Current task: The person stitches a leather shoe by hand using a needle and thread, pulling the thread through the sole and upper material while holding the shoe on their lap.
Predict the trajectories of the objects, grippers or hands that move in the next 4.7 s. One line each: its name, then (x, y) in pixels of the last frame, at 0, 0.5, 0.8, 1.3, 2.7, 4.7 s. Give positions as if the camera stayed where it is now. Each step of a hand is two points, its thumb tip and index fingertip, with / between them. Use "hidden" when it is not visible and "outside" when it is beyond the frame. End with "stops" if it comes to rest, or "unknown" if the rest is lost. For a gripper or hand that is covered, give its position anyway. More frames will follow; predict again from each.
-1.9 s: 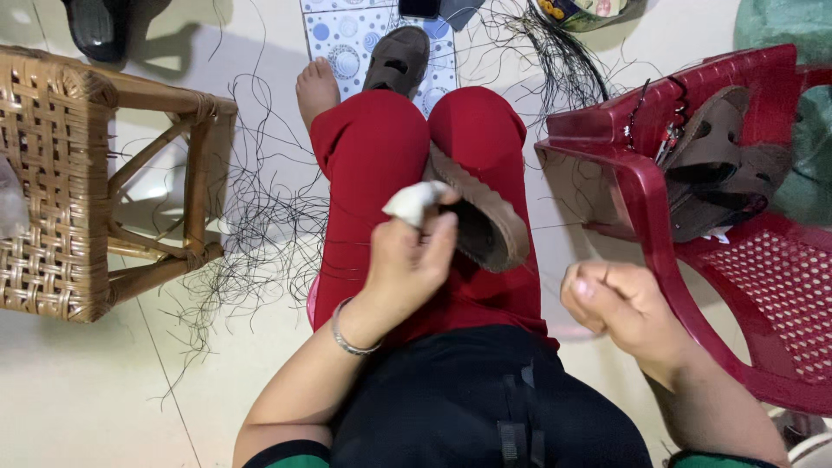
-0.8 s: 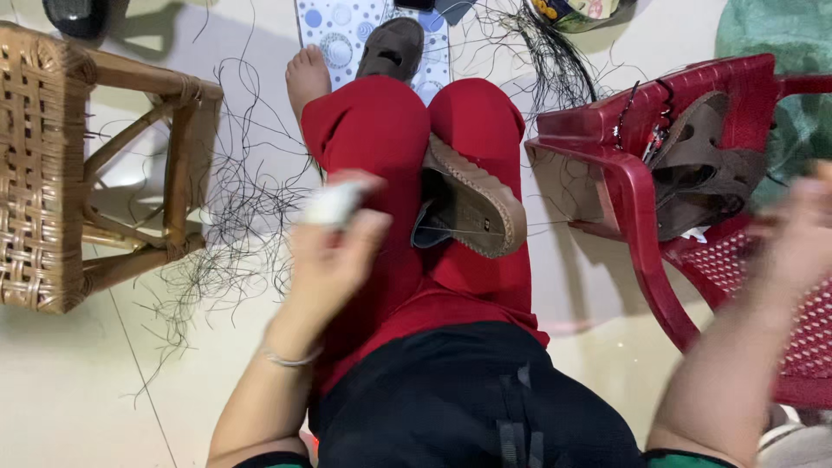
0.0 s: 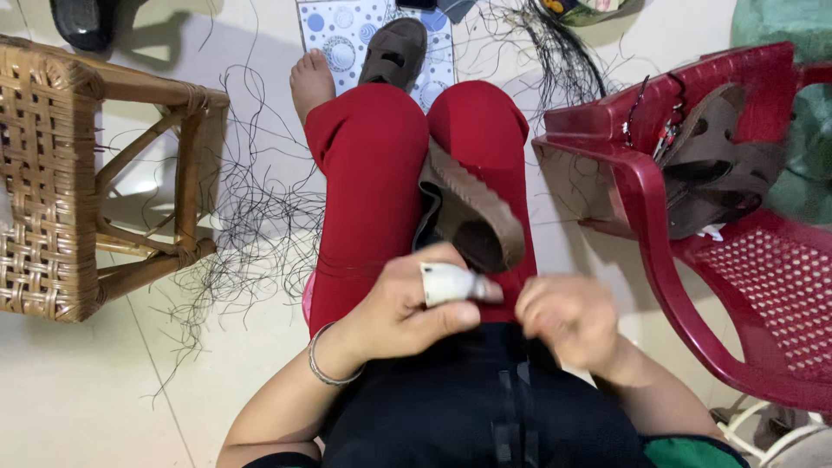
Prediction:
brown leather sandal: (471, 208) (465, 208) (470, 211) (470, 211) (470, 207) (438, 203)
stitching awl: (571, 249) (568, 251) (566, 253) (622, 222) (508, 245) hidden
dark stitching thread: (510, 289) (522, 267) (482, 238) (364, 238) (350, 264) (453, 259)
left hand: (480, 316)/(496, 289) (467, 249)/(422, 255) (462, 236)/(431, 233) (226, 203)/(238, 219) (486, 260)/(471, 227) (410, 288)/(426, 291)
right hand: (534, 317)/(523, 337) (595, 280)/(564, 309) (594, 197)/(575, 237) (614, 239)/(609, 187) (524, 252)/(524, 235) unknown

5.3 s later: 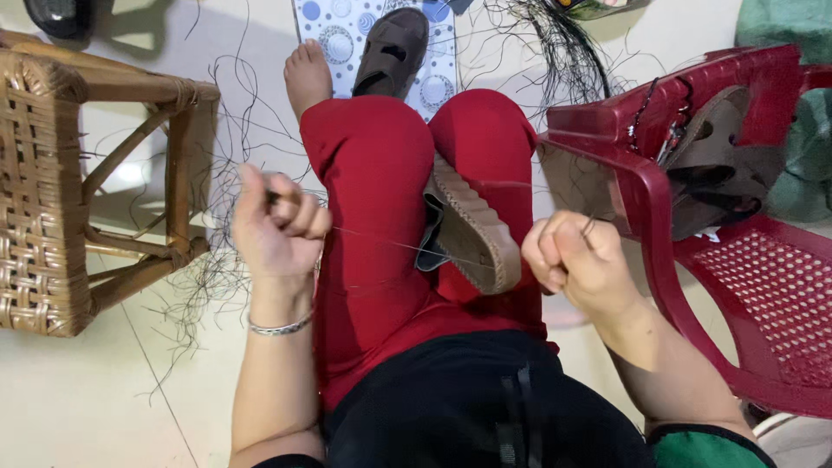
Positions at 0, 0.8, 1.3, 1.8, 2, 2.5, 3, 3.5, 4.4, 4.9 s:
brown leather sandal: (468, 226) (468, 226) (468, 226) (468, 226) (468, 226) (468, 226) (457, 189) (451, 174) (460, 178) (460, 178)
stitching awl: (584, 234) (504, 63) (482, 16) (500, 55) (510, 77) (554, 169) hidden hidden hidden hidden
left hand: (239, 168)/(279, 191) (391, 178)/(365, 147) (386, 183)/(354, 151) (402, 176)/(373, 145) (408, 177)/(382, 140) (482, 290)/(446, 216) (482, 269)/(483, 222) (481, 271)/(461, 217) (486, 283)/(471, 245) (474, 268)/(443, 278)
right hand: (566, 226)/(553, 276) (451, 21)/outside (450, 10)/outside (465, 80)/(470, 80) (500, 123)/(499, 119) (520, 151)/(511, 117) (504, 196)/(486, 171) (494, 193)/(473, 173) (439, 320)/(445, 316) (428, 321)/(435, 310)

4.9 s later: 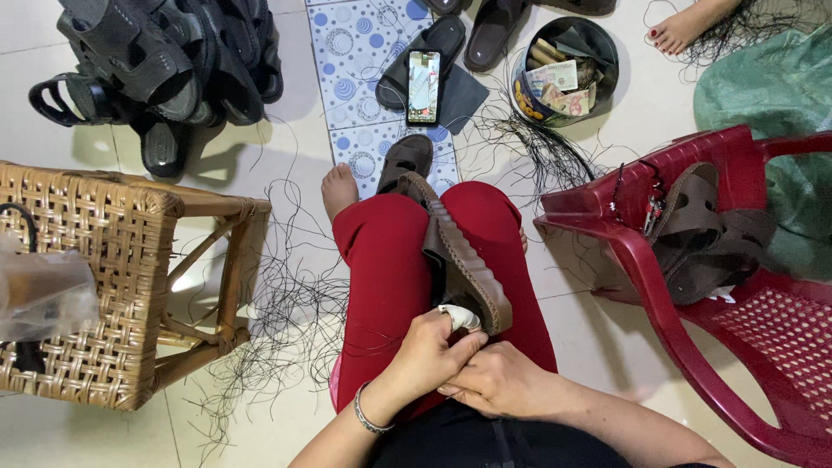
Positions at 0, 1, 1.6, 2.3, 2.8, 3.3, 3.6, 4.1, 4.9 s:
brown leather sandal: (459, 255) (459, 255) (459, 255) (459, 255) (459, 255) (456, 252) (455, 250) (446, 251) (439, 251)
stitching awl: hidden hidden hidden hidden hidden (531, 332) (518, 329) (497, 325) (525, 304)
dark stitching thread: hidden hidden hidden hidden (393, 317) (398, 318) (373, 334) (404, 307) (354, 295)
left hand: (481, 335)/(453, 346) (458, 320)/(450, 323) (456, 320)/(449, 317) (451, 325)/(444, 319) (336, 312)/(335, 301) (308, 287)/(289, 279) (471, 335)/(460, 317) (361, 311)/(360, 307) (480, 332)/(449, 258)
right hand: (442, 388)/(448, 378) (440, 383)/(430, 367) (440, 380)/(431, 366) (441, 381)/(430, 364) (453, 373)/(442, 356) (491, 329)/(492, 297) (486, 318)/(481, 276) (471, 310)/(466, 269) (539, 315)/(508, 281)

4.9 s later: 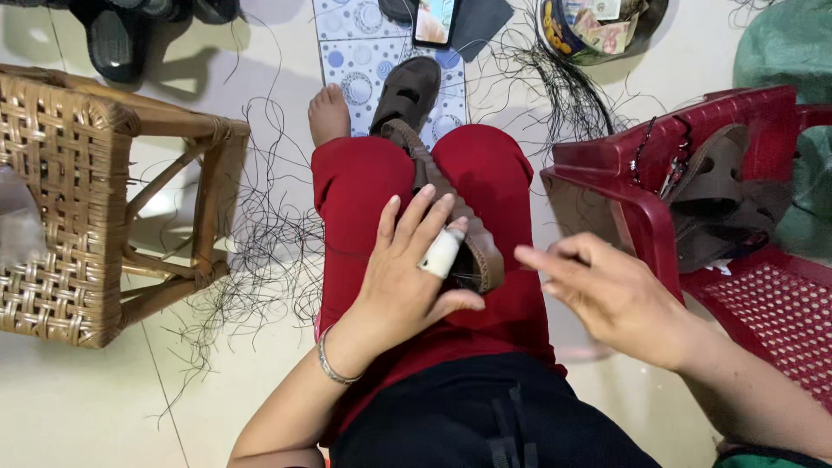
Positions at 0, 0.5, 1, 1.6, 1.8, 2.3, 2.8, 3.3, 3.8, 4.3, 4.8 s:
brown leather sandal: (450, 208) (449, 202) (436, 191) (448, 199) stops
stitching awl: (538, 275) (558, 263) (499, 261) (492, 257) (493, 258) (537, 264) (584, 264) (553, 277) (636, 213) (548, 274) (550, 257)
dark stitching thread: (346, 255) (346, 255) (346, 255) (357, 257) (362, 263) (364, 268) (366, 268) (501, 275) (492, 248) (421, 242) (400, 245)
left hand: (487, 304)/(461, 219) (498, 293)/(467, 219) (498, 287)/(470, 209) (478, 289)/(462, 293) (488, 323)/(489, 317) (476, 282)/(480, 238) (498, 280)/(480, 223) (452, 249)/(446, 223) (428, 279)/(432, 265) (363, 251)/(398, 254) (312, 223)/(355, 217)
right hand: (553, 289)/(525, 250) (569, 285)/(513, 262) (512, 270)/(506, 247) (514, 264)/(508, 250) (534, 264)/(508, 249) (566, 269)/(512, 254) (565, 280)/(547, 254) (530, 280)/(537, 307) (609, 185)/(613, 203) (514, 274)/(502, 238) (558, 200)/(552, 243)

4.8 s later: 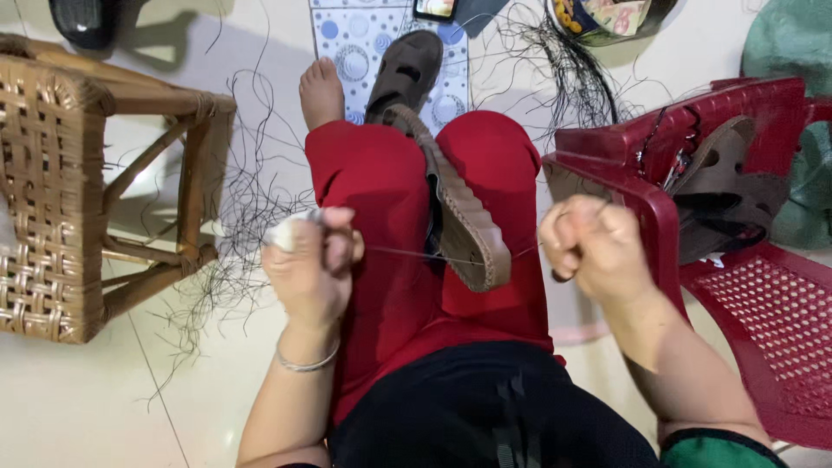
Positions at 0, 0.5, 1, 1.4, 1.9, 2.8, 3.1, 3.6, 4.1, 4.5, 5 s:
brown leather sandal: (458, 204) (458, 204) (452, 200) (445, 189) (455, 203) (464, 208) (465, 215) (465, 215) (465, 215) (465, 215) (461, 204)
stitching awl: (563, 266) (600, 242) (567, 252) (539, 255) (497, 261) (597, 271) (556, 301) (582, 258) (571, 264) (563, 269) (567, 234)
dark stitching thread: (410, 254) (361, 269) (349, 271) (349, 271) (363, 278) (518, 268) (524, 286) (457, 272) (417, 259) (416, 299) (504, 256)
left hand: (315, 229)/(360, 222) (177, 253)/(198, 271) (496, 298)/(461, 222) (504, 286)/(468, 221) (477, 323)/(478, 321) (472, 266)/(470, 211) (439, 258)/(439, 229) (378, 282)/(385, 265) (310, 253)/(312, 239) (512, 376)/(533, 326) (471, 262)/(441, 289)
right hand: (574, 209)/(565, 251) (590, 265)/(563, 210) (573, 277)/(520, 252) (553, 327)/(513, 245) (547, 264)/(511, 248) (569, 278)/(554, 274) (549, 295)/(574, 333) (555, 232)/(561, 249) (809, 146)/(819, 128) (527, 273)/(513, 236) (548, 218)/(535, 261)

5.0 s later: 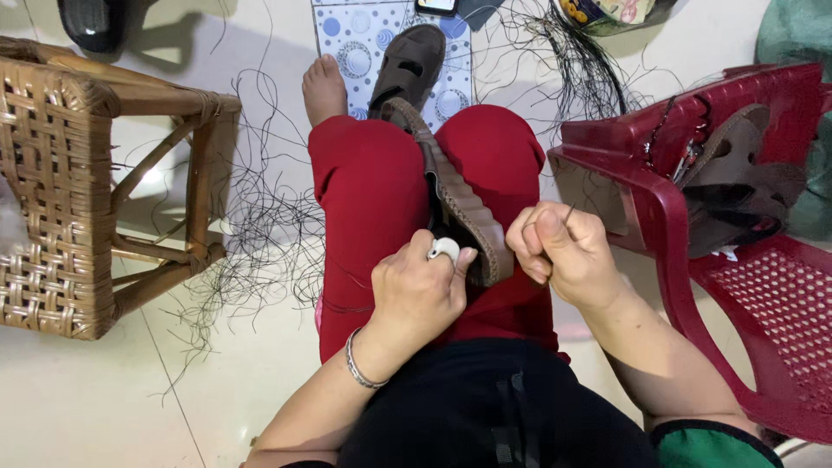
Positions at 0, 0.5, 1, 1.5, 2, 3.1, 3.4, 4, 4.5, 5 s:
brown leather sandal: (455, 195) (445, 206) (450, 203) (425, 181) (421, 196) (426, 182) (418, 177) (428, 191) (428, 191) (421, 186)
stitching awl: (564, 224) (505, 346) (514, 266) (519, 217) (473, 225) (532, 264) (520, 266) (480, 281) (475, 277) (471, 278)
dark stitching thread: (501, 247) (423, 251) (365, 253) (445, 292) (350, 286) (343, 310) (343, 310) (446, 295) (353, 293) (353, 313)
left hand: (468, 253)/(439, 281) (475, 306)/(472, 294) (241, 262)/(209, 262) (429, 319)/(422, 301) (192, 345)/(188, 343) (487, 292)/(452, 231) (491, 290)/(450, 232) (427, 297)/(417, 291) (466, 302)/(456, 304) (455, 296)/(451, 270)
right hand: (544, 208)/(532, 251) (449, 320)/(460, 327) (461, 211)/(460, 173) (479, 215)/(479, 193) (444, 227)/(443, 202) (530, 278)/(500, 269) (537, 276)/(492, 260) (496, 280)/(502, 277) (490, 276)/(498, 272) (494, 276)/(493, 272)

